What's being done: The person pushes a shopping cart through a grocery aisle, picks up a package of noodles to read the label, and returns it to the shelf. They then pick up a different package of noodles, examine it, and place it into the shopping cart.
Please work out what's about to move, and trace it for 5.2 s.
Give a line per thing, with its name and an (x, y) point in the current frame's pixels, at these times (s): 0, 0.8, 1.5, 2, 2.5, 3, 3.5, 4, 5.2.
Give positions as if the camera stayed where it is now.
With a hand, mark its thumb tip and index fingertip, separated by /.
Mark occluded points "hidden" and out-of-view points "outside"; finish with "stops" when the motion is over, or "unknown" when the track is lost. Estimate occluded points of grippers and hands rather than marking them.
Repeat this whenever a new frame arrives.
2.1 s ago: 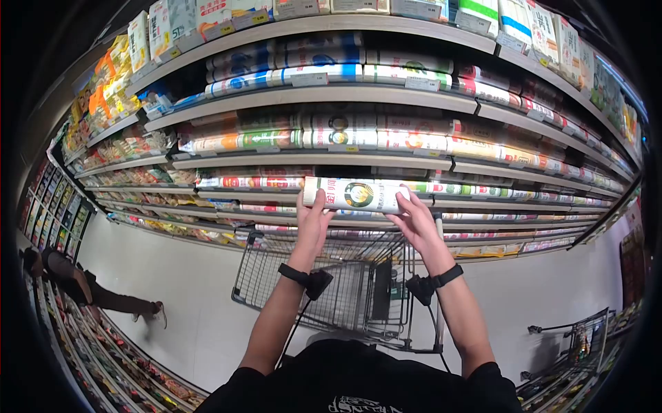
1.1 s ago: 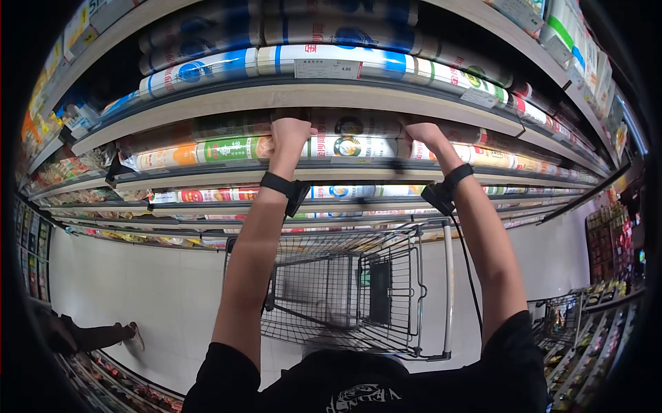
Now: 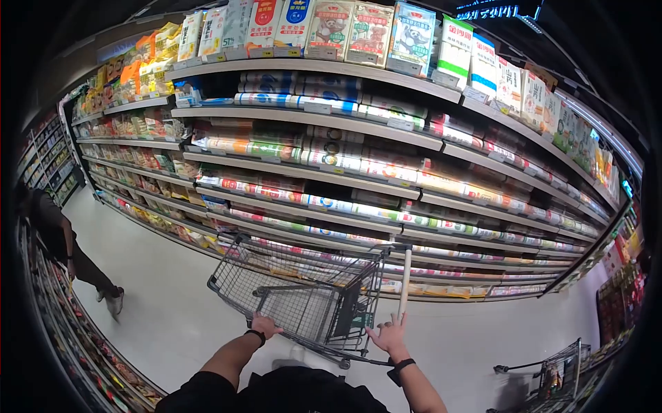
green noodle package: (272, 151) (272, 151) (272, 151) (277, 150) (271, 148) (289, 249) (338, 274) (316, 269) (242, 218)
wire shopping cart: (308, 294) (303, 312) (290, 290) (288, 281) (285, 277) (277, 271) stops
left hand: (283, 330)/(270, 320) (282, 357)/(278, 348) (263, 148)/(264, 140) (279, 144)/(267, 148) (273, 158)/(272, 139) (279, 263)/(296, 243) (311, 229)/(325, 237) (301, 238)/(321, 246) (229, 196)/(244, 204)
right hand: (370, 328)/(382, 327) (364, 331)/(368, 332) (347, 309)/(343, 309) (340, 302)/(336, 304) (338, 295)/(340, 301) (304, 251)/(291, 259) (339, 290)/(321, 288) (308, 301)/(316, 289) (246, 220)/(231, 226)

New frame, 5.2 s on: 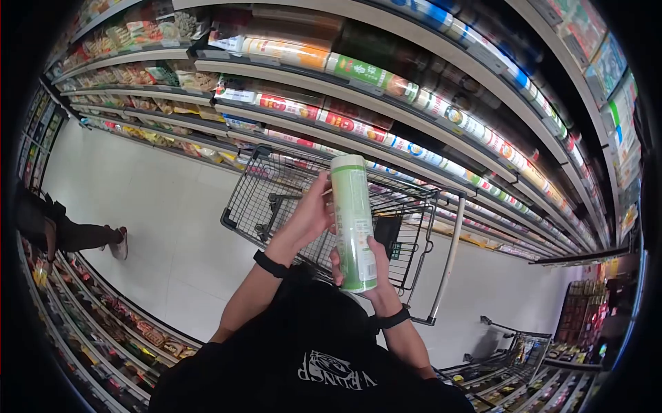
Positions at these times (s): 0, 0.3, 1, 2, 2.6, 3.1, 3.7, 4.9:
green noodle package: (354, 222) (334, 224) (374, 259) (455, 312) (454, 321) (465, 329) (428, 275) (343, 255)
wire shopping cart: (329, 225) (329, 225) (329, 225) (329, 225) (329, 225) (329, 225) (329, 225) (339, 241)
left hand: (322, 175)/(343, 182) (318, 178)/(342, 187) (374, 216)/(381, 219) (476, 294)/(471, 281) (458, 291)/(461, 289) (469, 343)/(480, 310) (416, 265)/(415, 264) (347, 260)/(341, 254)
right hand: (369, 234)/(336, 237) (344, 235)/(324, 241) (386, 262)/(360, 266) (454, 332)/(451, 306) (456, 343)/(449, 321) (440, 349)/(441, 328) (429, 289)/(411, 279) (400, 306)/(416, 294)

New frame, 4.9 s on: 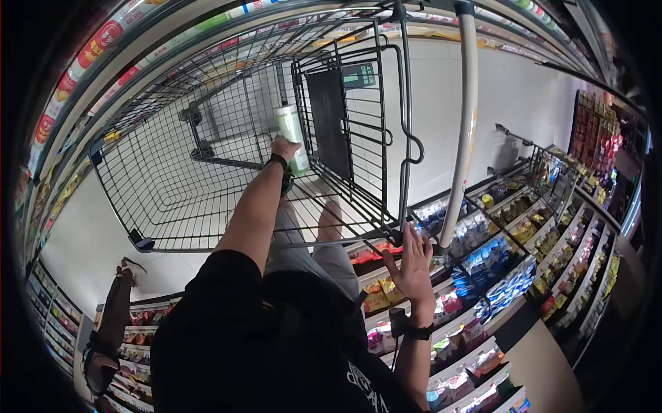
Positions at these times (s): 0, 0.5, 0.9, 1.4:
green noodle package: (292, 139) (306, 146) stops
wire shopping cart: (269, 139) (253, 138) (245, 138) (284, 148)
left hand: (299, 146)/(288, 139) (259, 192)/(260, 190) (318, 261)/(283, 246) (336, 272)/(313, 260)
right hand: (388, 252)/(409, 223) (381, 263)/(406, 223) (392, 278)/(412, 235) (414, 283)/(426, 249)

